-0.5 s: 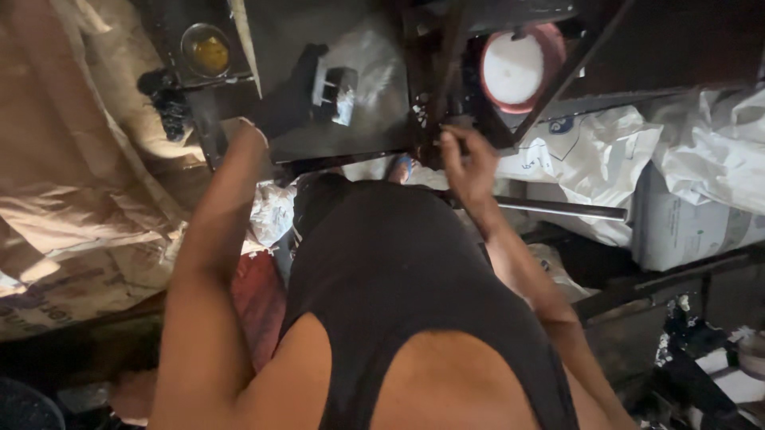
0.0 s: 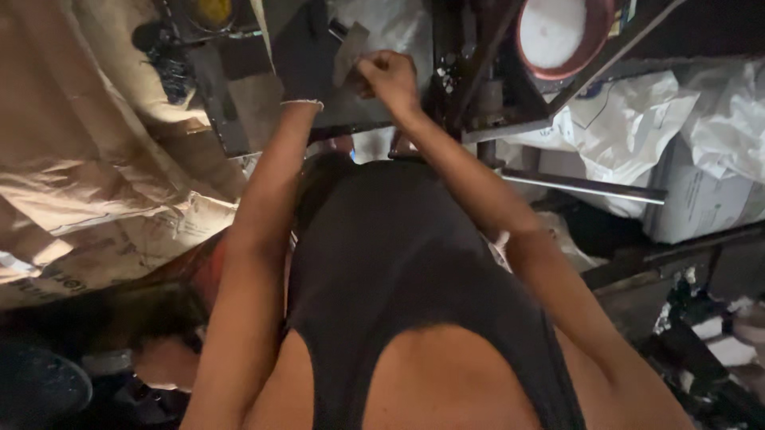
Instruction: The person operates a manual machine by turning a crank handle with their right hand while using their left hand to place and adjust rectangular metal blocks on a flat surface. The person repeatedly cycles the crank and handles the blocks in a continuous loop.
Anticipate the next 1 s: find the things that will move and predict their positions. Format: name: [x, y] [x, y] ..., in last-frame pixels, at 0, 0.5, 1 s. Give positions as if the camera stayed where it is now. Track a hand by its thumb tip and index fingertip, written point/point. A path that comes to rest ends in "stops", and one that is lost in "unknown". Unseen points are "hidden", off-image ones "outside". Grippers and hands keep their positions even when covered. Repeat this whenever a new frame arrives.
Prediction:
metal mold block with pins: [347, 51] [332, 40] [326, 49]
left hand: [333, 19]/[318, 14] [306, 40]/[296, 24] [342, 95]/[298, 45]
right hand: [360, 58]/[359, 62] [382, 76]/[380, 78] outside

